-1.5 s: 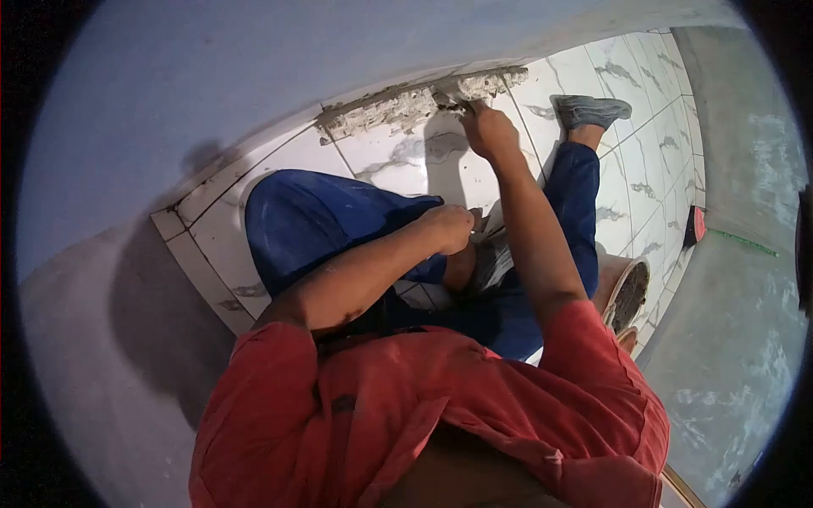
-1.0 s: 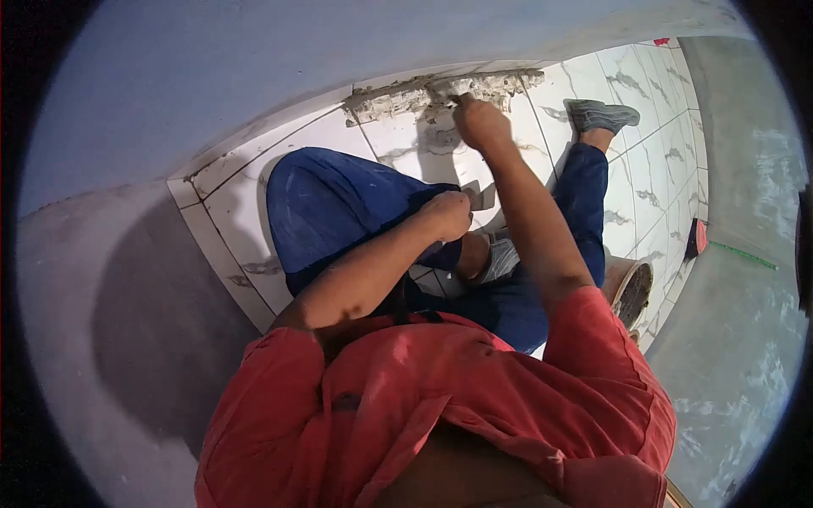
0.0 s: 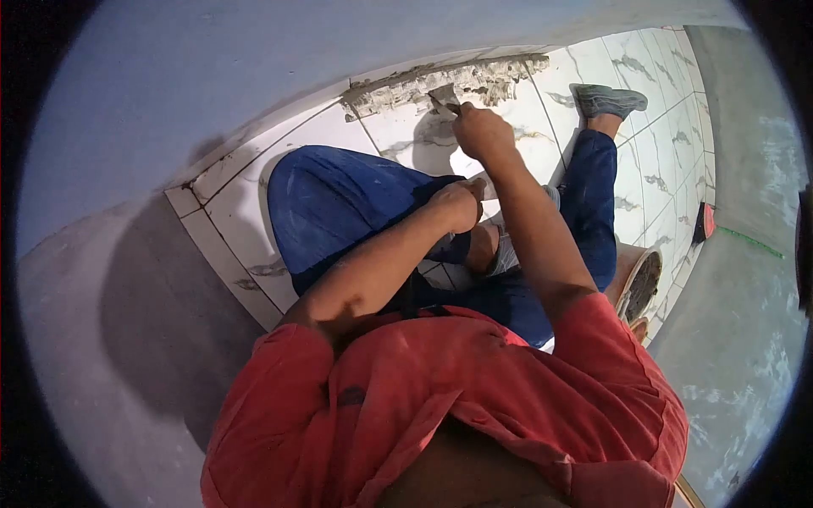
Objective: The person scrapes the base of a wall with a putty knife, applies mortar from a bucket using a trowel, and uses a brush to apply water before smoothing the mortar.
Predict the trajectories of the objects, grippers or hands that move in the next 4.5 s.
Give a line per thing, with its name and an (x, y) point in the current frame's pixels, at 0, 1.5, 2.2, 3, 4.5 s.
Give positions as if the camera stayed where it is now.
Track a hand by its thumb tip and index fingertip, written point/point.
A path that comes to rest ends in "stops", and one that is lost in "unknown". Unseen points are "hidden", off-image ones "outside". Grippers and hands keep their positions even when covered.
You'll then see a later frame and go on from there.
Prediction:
putty knife with orange wooden handle: (453, 108) (595, 164) (593, 195) (421, 110) (397, 100)
putty knife with pale handle: (480, 189) (496, 150) (564, 179) (405, 121) (364, 108)
left hand: (472, 204)/(476, 192) (493, 174)/(493, 162) (558, 198)/(556, 198) (431, 129)/(408, 111) (394, 126)/(381, 112)
right hand: (461, 113)/(468, 112) (592, 183)/(601, 167) (593, 211)/(583, 185) (430, 117)/(414, 112) (415, 111)/(411, 105)

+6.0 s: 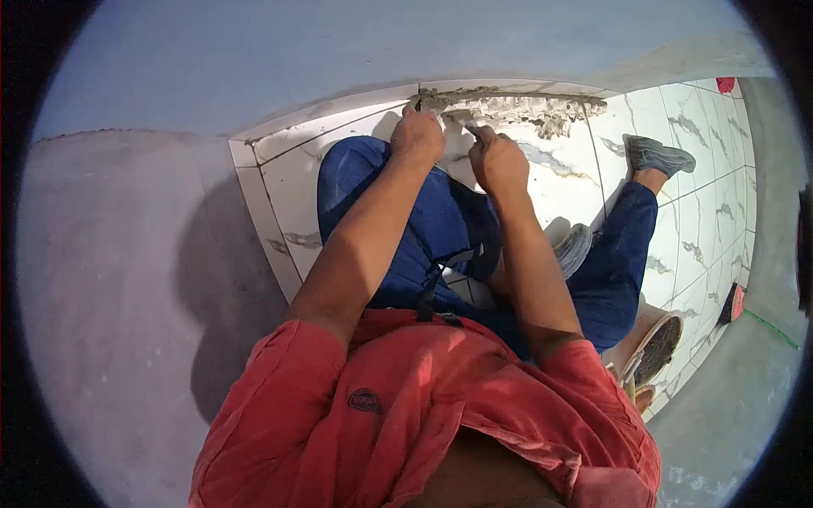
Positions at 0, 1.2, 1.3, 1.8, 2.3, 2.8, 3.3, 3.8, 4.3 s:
putty knife with orange wooden handle: (471, 127) (463, 120) (466, 116) (470, 118) (464, 145) (422, 156) (332, 143) stops
putty knife with pale handle: (423, 108) (404, 125) (404, 124) (410, 120) (444, 132) (411, 141) (327, 120) (332, 120) (335, 122)
left hand: (431, 130)/(428, 122) (404, 145)/(395, 133) (402, 145)/(394, 132) (404, 138)/(399, 126) (458, 147)/(462, 157) (423, 151)/(415, 127) (330, 139)/(317, 114) (336, 140)/(320, 114) (337, 142)/(321, 115)
right hand: (478, 145)/(475, 132) (469, 138)/(469, 128) (469, 136)/(469, 127) (477, 138)/(478, 125) (474, 171)/(475, 150) (464, 116)/(488, 104) (431, 106)/(468, 96) (454, 100)/(487, 97) (449, 108)/(483, 96)

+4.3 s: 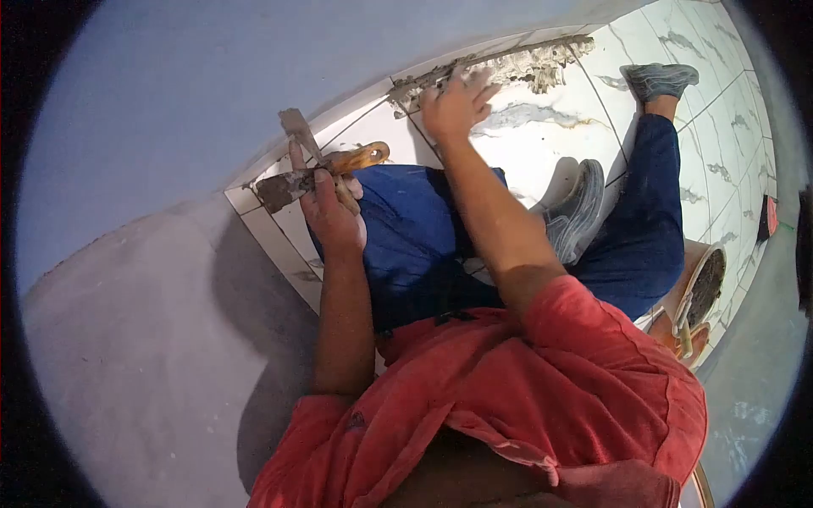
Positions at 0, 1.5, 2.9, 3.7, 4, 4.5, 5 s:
putty knife with orange wooden handle: (323, 173) (323, 171) (293, 207) (296, 199) stops
putty knife with pale handle: (313, 150) (312, 148) (270, 189) (279, 186) stops
left hand: (321, 171)/(297, 147) (322, 171)/(299, 146) (286, 207)/(279, 186) (288, 203)/(260, 190) (291, 199)/(262, 185) (290, 198)/(264, 185) (294, 199)/(273, 184)
right hand: (430, 92)/(462, 68) (411, 114)/(432, 78) (390, 108)/(426, 79) (422, 97)/(445, 71) (374, 121)/(407, 87) (377, 118)/(408, 87) (447, 92)/(463, 65)

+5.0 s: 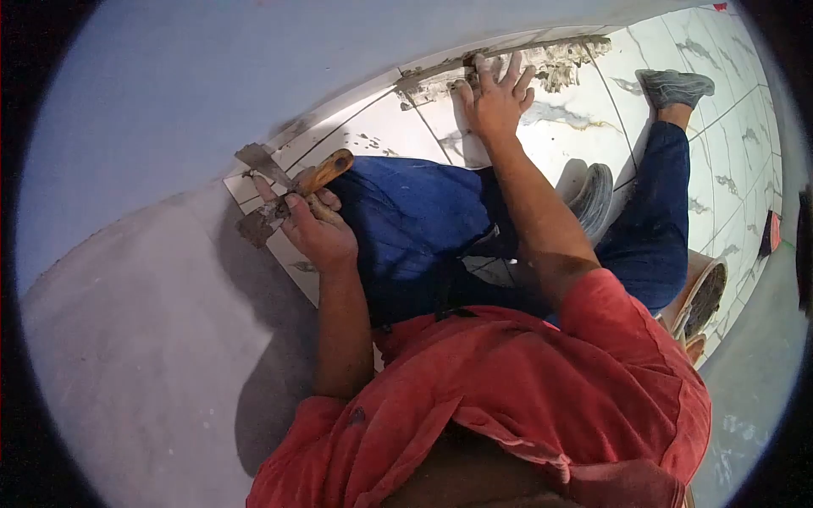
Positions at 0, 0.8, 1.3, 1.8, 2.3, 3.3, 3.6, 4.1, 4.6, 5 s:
putty knife with orange wooden handle: (299, 192) (298, 190) (299, 188) (301, 186) (299, 188) (303, 181) (307, 179) (305, 179) (304, 182) (312, 176)
putty knife with pale handle: (282, 178) (285, 178) (288, 176) (290, 172) (287, 175) (293, 168) (297, 165) (295, 166) (292, 168) (301, 162)
left hand: (293, 194)/(272, 177) (291, 193)/(268, 174) (291, 194)/(267, 173) (302, 189)/(272, 169) (290, 193)/(301, 172) (297, 183)/(309, 177) (297, 178)/(311, 173) (296, 180)/(310, 173) (296, 183)/(312, 176) (309, 177)/(301, 164)
right hand: (456, 85)/(474, 59) (524, 63)/(547, 48) (497, 57)/(525, 50) (506, 63)/(530, 49) (477, 78)/(493, 58) (590, 44)/(603, 42) (574, 39)/(598, 39) (587, 43)/(605, 41) (553, 54)/(569, 44) (548, 45)/(575, 43)

